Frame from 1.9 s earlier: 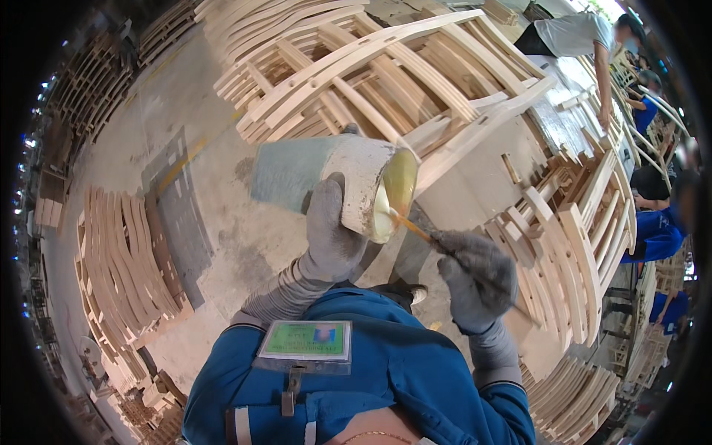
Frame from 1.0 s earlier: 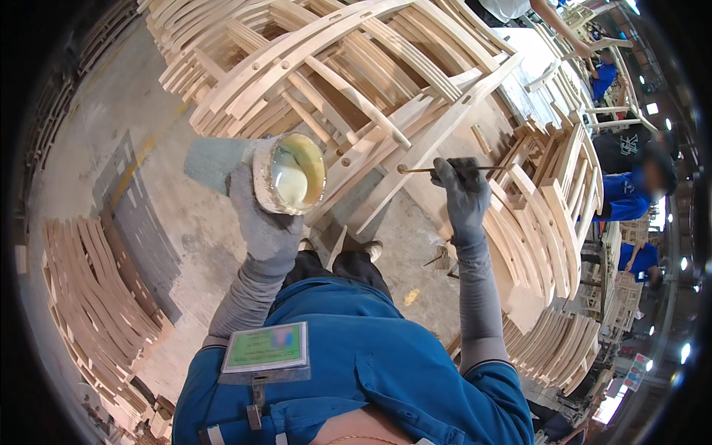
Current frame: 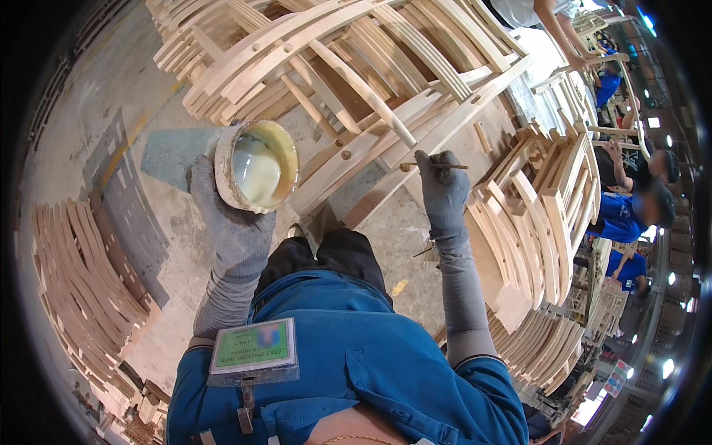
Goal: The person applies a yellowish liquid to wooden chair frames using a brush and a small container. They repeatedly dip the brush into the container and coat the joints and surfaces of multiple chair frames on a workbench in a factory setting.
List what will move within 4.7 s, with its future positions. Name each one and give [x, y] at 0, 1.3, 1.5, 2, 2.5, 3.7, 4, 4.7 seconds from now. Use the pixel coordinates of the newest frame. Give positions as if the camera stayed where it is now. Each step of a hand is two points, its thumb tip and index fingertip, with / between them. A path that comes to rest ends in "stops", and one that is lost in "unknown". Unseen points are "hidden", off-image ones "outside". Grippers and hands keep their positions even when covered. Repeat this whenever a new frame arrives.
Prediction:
small white glue cup with a flat grey blade: [251, 166] [267, 44] [223, 41] [149, 68] [152, 62] [285, 27] [328, 36] [317, 26]
thin wooden-handled glue brush: [435, 166] [342, 87] [269, 62] [310, 14] [300, 20] [336, 109] [386, 109] [513, 96]
left hand: [278, 192]/[200, 162] [220, 42]/[267, 23] [195, 37]/[236, 27] [167, 73]/[141, 59] [170, 68]/[146, 52] [229, 30]/[284, 7] [277, 10]/[336, 14] [304, 40]/[300, 8]
right hand: [419, 156]/[430, 171] [346, 101]/[354, 85] [266, 77]/[278, 54] [295, 21]/[305, 19] [283, 27]/[290, 26] [327, 147]/[331, 114] [385, 134]/[391, 125] [510, 86]/[510, 96]

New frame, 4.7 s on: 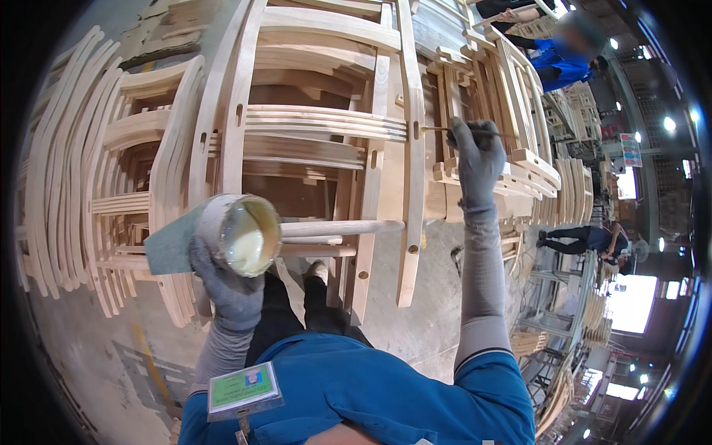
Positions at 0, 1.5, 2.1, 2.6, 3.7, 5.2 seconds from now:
small white glue cup with a flat grey blade: [236, 235] [191, 251] [274, 291] [257, 278] [157, 283] [365, 287]
thin wooden-handled glue brush: [467, 131] [433, 160] [400, 326] [382, 329] [261, 88] [511, 284]
left hand: [254, 269]/[193, 232] [216, 277]/[146, 250] [269, 326]/[233, 251] [212, 325]/[226, 245] [190, 286]/[129, 298] [331, 288]/[359, 257]
right hand: [459, 121]/[462, 129] [435, 169]/[430, 169] [379, 339]/[394, 321] [387, 348]/[395, 332] [247, 101]/[253, 91] [516, 284]/[514, 279]

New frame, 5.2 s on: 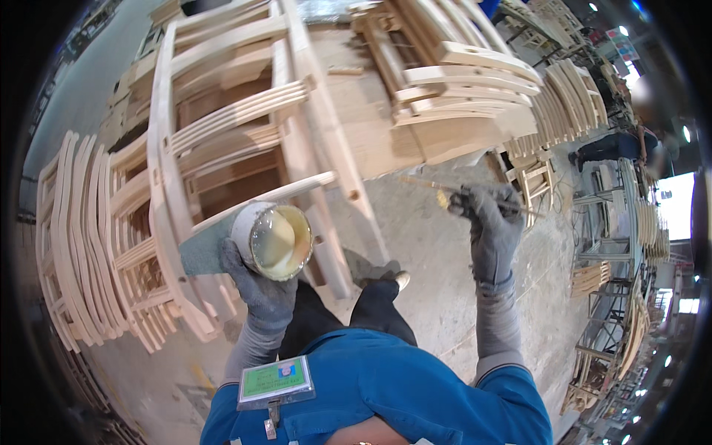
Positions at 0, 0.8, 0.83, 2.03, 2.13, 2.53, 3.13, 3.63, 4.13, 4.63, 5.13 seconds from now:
small white glue cup with a flat grey blade: [267, 240] [557, 191] [557, 188] [431, 74] [421, 72] [408, 74] [416, 75] [435, 54] [475, 28] [468, 20] [434, 23]
thin wooden-handled glue brush: [473, 196] [612, 220] [612, 215] [536, 66] [528, 54] [500, 48] [497, 47] [518, 52] [536, 51] [536, 54] outside
left hand: [224, 245]/[253, 212] [554, 179]/[549, 167] [554, 174]/[548, 163] [418, 75]/[403, 67] [413, 75]/[395, 66] [378, 73]/[385, 60] [386, 71]/[395, 60] [412, 45]/[418, 38] [462, 23]/[459, 14] [461, 14]/[447, 10] [424, 22]/[418, 12]
right hand: [478, 192]/[476, 187] [600, 216]/[609, 209] [600, 211]/[609, 205] [539, 60]/[536, 60] [520, 49]/[518, 52] [490, 48]/[493, 52] [485, 46]/[493, 53] [513, 53]/[512, 50] [531, 55]/[534, 47] [536, 60]/[541, 51] outside

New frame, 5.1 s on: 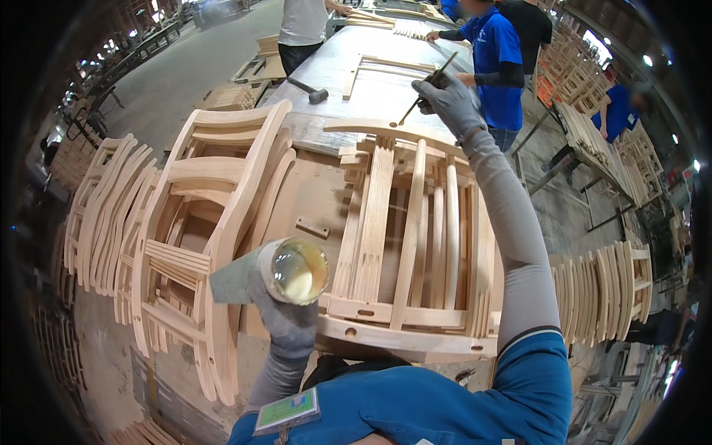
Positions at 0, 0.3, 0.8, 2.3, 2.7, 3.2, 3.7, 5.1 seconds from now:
small white glue cup with a flat grey blade: [288, 270] [271, 279] [272, 277] [376, 334] [390, 316] [394, 280] [318, 285] [310, 311]
thin wooden-handled glue brush: [427, 89] [404, 92] [386, 93] [468, 406] [464, 381] [506, 255] [509, 136] [498, 142]
left hand: [252, 280]/[274, 250] [253, 291]/[247, 268] [253, 290]/[249, 262] [308, 328]/[373, 282] [334, 321]/[378, 280] [368, 293]/[377, 254] [293, 297]/[301, 259] [305, 326]/[293, 290]
right hand: [414, 83]/[418, 89] [391, 90]/[397, 93] [376, 97]/[384, 94] [469, 410]/[482, 401] [472, 395]/[482, 387] [534, 251]/[525, 244] [511, 123]/[511, 131] [498, 127]/[500, 133]

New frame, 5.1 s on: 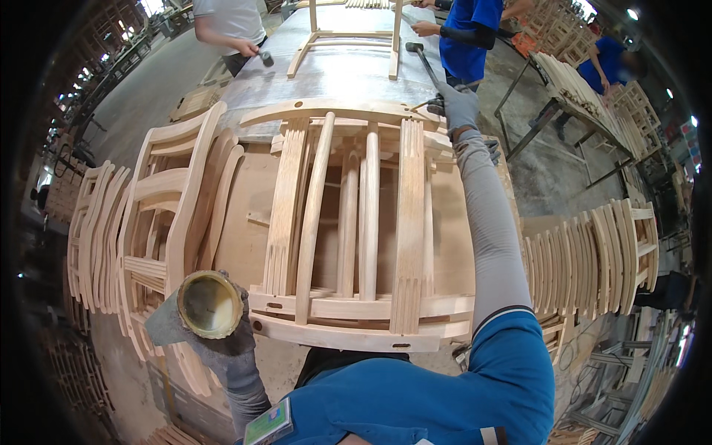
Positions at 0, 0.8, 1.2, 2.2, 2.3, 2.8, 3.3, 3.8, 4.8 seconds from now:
small white glue cup with a flat grey blade: [207, 305] [308, 319] [320, 339] [296, 328] [286, 319] [266, 307] [246, 321] [242, 318] [217, 293]
thin wooden-handled glue brush: [442, 97] [408, 372] [381, 413] [409, 403] [449, 374] [454, 362] [441, 363] [439, 362] [446, 358]
left hand: [197, 318]/[195, 285] [300, 337]/[284, 289] [273, 334]/[309, 313] [262, 335]/[289, 309] [244, 324]/[267, 296] [222, 317]/[237, 287] [267, 340]/[220, 311] [270, 327]/[206, 315] [192, 298]/[208, 257]
right hand: [439, 80]/[443, 87] [411, 385]/[427, 370] [372, 417]/[381, 418] [422, 418]/[432, 411] [465, 376]/[465, 371] [454, 357]/[457, 349] [420, 362]/[428, 355] [416, 359]/[423, 355] [455, 348]/[460, 353]

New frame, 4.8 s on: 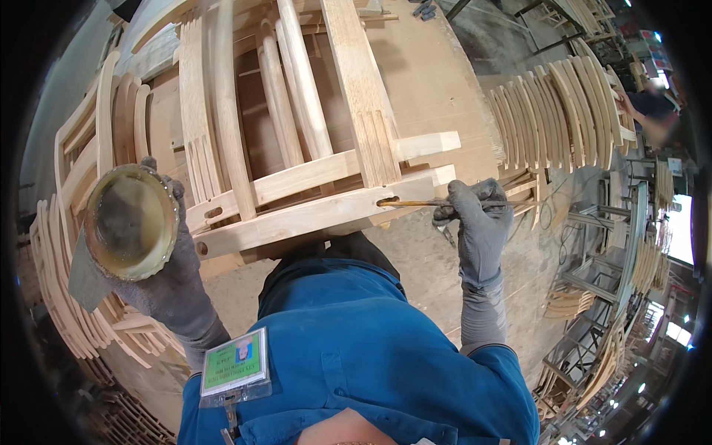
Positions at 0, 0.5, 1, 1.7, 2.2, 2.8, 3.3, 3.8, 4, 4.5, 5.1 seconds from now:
small white glue cup with a flat grey blade: [129, 225] [116, 257] [114, 300] [139, 315] [187, 386] outside [195, 444] [141, 390] [123, 388] [113, 371] [110, 372]
thin wooden-handled glue brush: [448, 204] [474, 176] [457, 221] [406, 324] [416, 444] outside outside [181, 412] [177, 381] [178, 356] [176, 357]
left hand: [97, 245]/[109, 186] [88, 285]/[92, 229] [104, 317]/[92, 276] [134, 324]/[126, 300] [167, 378]/[162, 363] outside/[222, 443] [179, 443]/[181, 435] [135, 394]/[131, 379] [127, 395]/[115, 384] [107, 379]/[105, 365] [108, 380]/[103, 366]
right hand: [457, 187]/[463, 194] [514, 160]/[504, 179] [493, 190]/[463, 209] [424, 350]/[436, 322] outside/[422, 444] outside outside [185, 420]/[185, 416] [173, 380]/[176, 377] [171, 352]/[177, 350] [168, 350]/[173, 349]

